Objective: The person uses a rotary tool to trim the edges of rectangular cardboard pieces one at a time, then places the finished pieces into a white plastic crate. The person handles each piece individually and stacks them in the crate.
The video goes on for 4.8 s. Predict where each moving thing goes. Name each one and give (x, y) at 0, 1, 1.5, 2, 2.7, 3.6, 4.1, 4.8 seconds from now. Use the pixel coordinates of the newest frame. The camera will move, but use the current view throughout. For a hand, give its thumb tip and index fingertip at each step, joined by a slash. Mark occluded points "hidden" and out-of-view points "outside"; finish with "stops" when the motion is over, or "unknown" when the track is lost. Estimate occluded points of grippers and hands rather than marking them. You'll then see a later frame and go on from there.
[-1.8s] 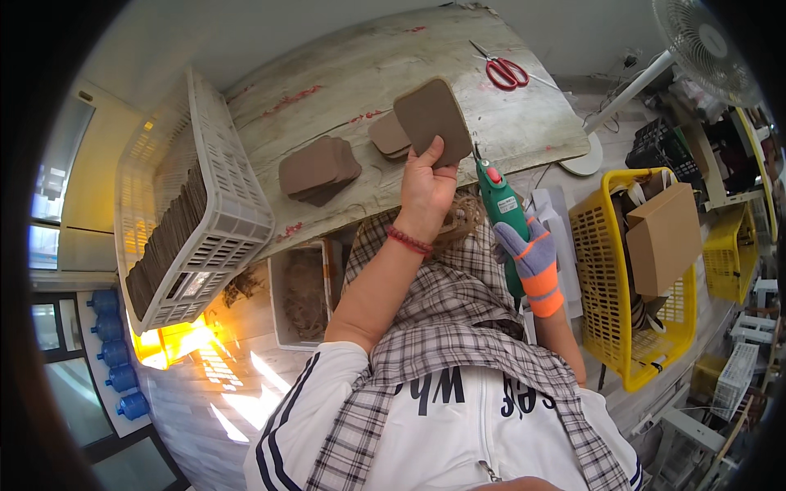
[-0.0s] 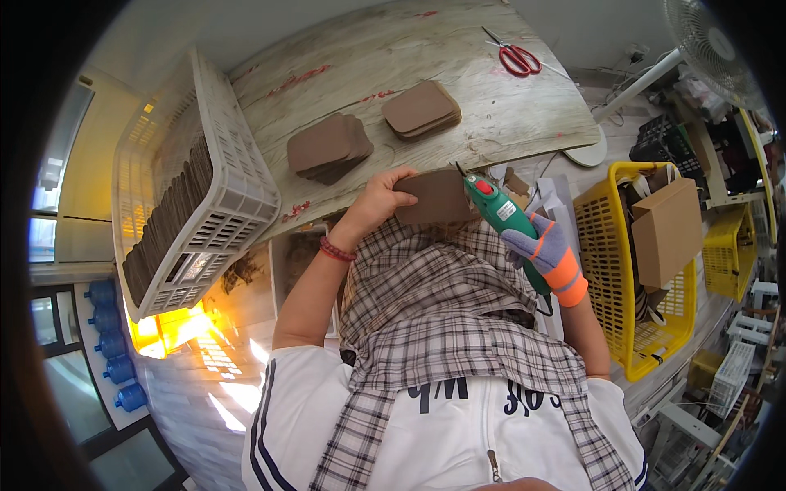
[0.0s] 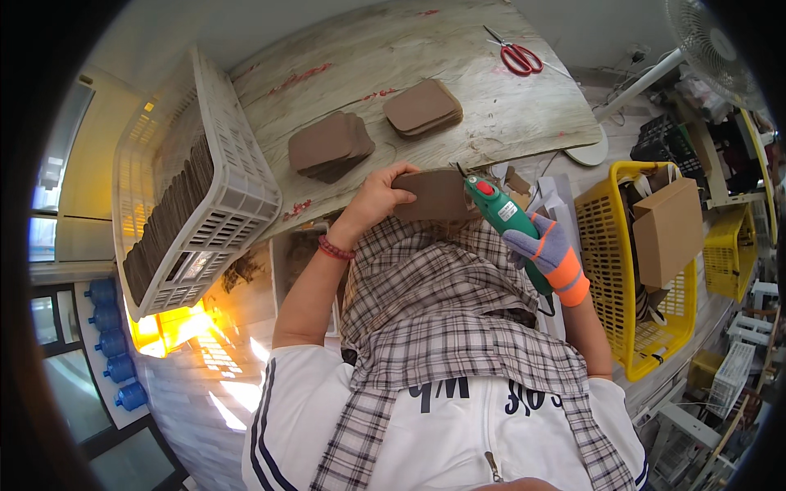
green electric cutting tool: (506, 221) (490, 232) (495, 214) (508, 214) (515, 198) (543, 185) (529, 212) (511, 216)
brown rounded cardboard piece: (432, 195) (427, 216) (370, 165) (320, 137) stops
brown rounded cardboard piece: (419, 106) (419, 106) (419, 106) (419, 106) (445, 101) (495, 142) (456, 160) (425, 182)
left hand: (416, 193)/(421, 176) (426, 205)/(427, 193) (355, 155)/(350, 127) (402, 115)/(386, 92) (437, 118)/(432, 103) (493, 162)/(486, 140) (434, 170)/(440, 150) (407, 176)/(406, 162)
right hand: (504, 236)/(507, 229) (490, 249)/(495, 240) (495, 231)/(497, 223) (505, 227)/(508, 227) (511, 212)/(513, 213) (534, 197)/(535, 193) (526, 230)/(529, 221) (510, 232)/(511, 228)

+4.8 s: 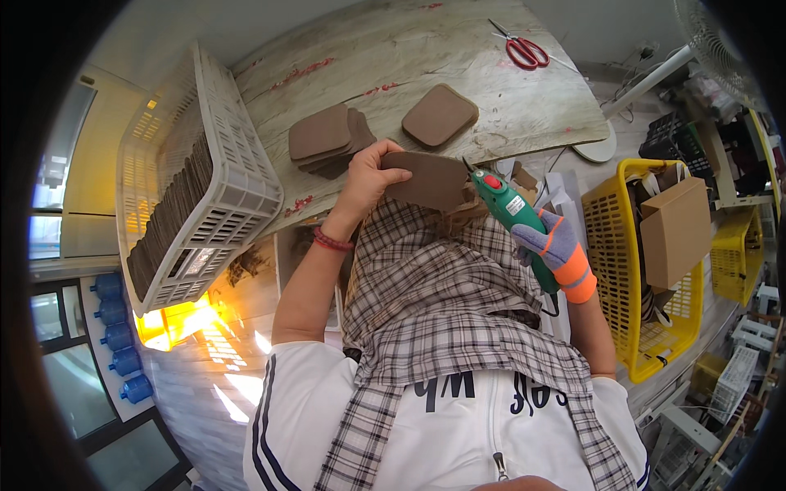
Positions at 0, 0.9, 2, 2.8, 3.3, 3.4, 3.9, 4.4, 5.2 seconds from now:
green electric cutting tool: (515, 214) (495, 221) (509, 214) (509, 212) (518, 192) (520, 192) (534, 186) (543, 200) (518, 215)
brown rounded cardboard piece: (426, 179) (436, 214) (317, 130) stops
brown rounded cardboard piece: (440, 114) (440, 114) (440, 114) (444, 111) (440, 95) (446, 98) (480, 132) (467, 150) (445, 190)
left hand: (408, 172)/(408, 158) (431, 196)/(435, 188) (297, 130)/(285, 111) (439, 127)/(417, 116) (443, 114)/(432, 99) (448, 115)/(436, 101) (482, 148)/(476, 127) (454, 160)/(454, 137) (431, 189)/(435, 172)
right hand: (513, 231)/(515, 226) (492, 239)/(497, 230) (507, 233)/(513, 225) (505, 227)/(511, 224) (512, 207)/(516, 208) (513, 206)/(517, 207) (526, 198)/(528, 195) (540, 217)/(542, 211) (515, 231)/(519, 227)

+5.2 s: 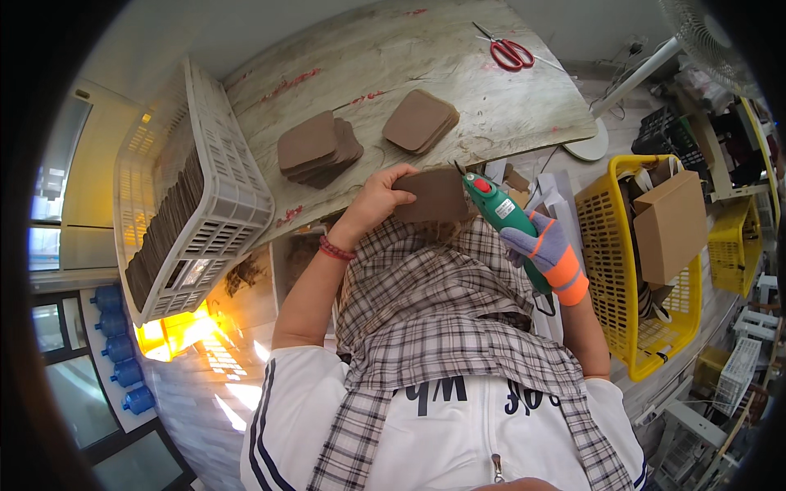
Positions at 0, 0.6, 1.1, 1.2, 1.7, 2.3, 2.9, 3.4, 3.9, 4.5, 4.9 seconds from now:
green electric cutting tool: (505, 217) (495, 231) (475, 220) (477, 219) (486, 227) (476, 227) (491, 213) (502, 213) (507, 203) (513, 192) (529, 179)
brown rounded cardboard piece: (431, 195) (419, 204) (426, 224) (424, 222) (378, 196) (390, 204) (298, 140) (306, 141) stops
brown rounded cardboard piece: (416, 119) (416, 119) (416, 119) (416, 119) (416, 119) (416, 119) (416, 119) (416, 119) (419, 113) (445, 113) (469, 142)
left hand: (418, 195)/(421, 178) (412, 191)/(412, 181) (424, 207)/(424, 196) (422, 206)/(423, 195) (370, 183)/(366, 171) (384, 191)/(385, 180) (282, 138)/(275, 126) (417, 137)/(389, 115) (417, 125)/(407, 115) (449, 128)/(441, 112) (469, 155)/(465, 135)
right hand: (502, 233)/(506, 229) (495, 247)/(497, 239) (473, 239)/(480, 229) (474, 238)/(481, 227) (484, 247)/(489, 230) (473, 250)/(482, 234) (487, 232)/(493, 221) (499, 229)/(504, 226) (502, 217)/(506, 218) (505, 205)/(507, 202) (521, 193)/(522, 190)

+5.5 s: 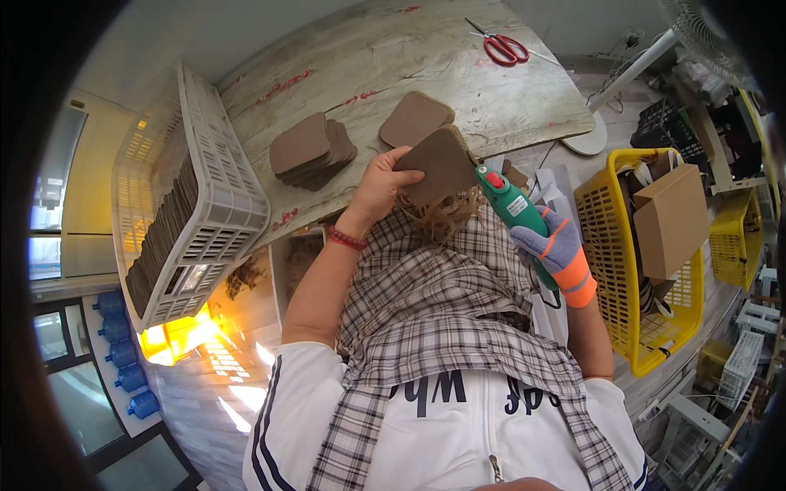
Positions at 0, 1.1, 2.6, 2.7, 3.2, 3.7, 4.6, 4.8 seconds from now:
green electric cutting tool: (517, 212) (496, 229) (498, 217) (498, 217) (478, 216) (450, 213) (440, 232) (441, 231)
brown rounded cardboard piece: (436, 166) (403, 193) (302, 134) (302, 134) hidden hidden hidden hidden
stack of brown cardboard pieces: hidden hidden (306, 143) (306, 143) (299, 152) (295, 178) (339, 194) (344, 197)
left hand: (422, 173)/(428, 152) (395, 181)/(395, 169) (299, 129)/(284, 104) (302, 133)/(289, 105) (295, 153)/(279, 133) (294, 183)/(283, 166) (335, 200)/(327, 177) (339, 204)/(333, 181)
right hand: (513, 232)/(517, 222) (496, 246)/(499, 241) (497, 234)/(500, 229) (497, 233)/(500, 229) (473, 234)/(480, 223) (446, 243)/(460, 209) (437, 269)/(452, 220) (438, 267)/(452, 220)

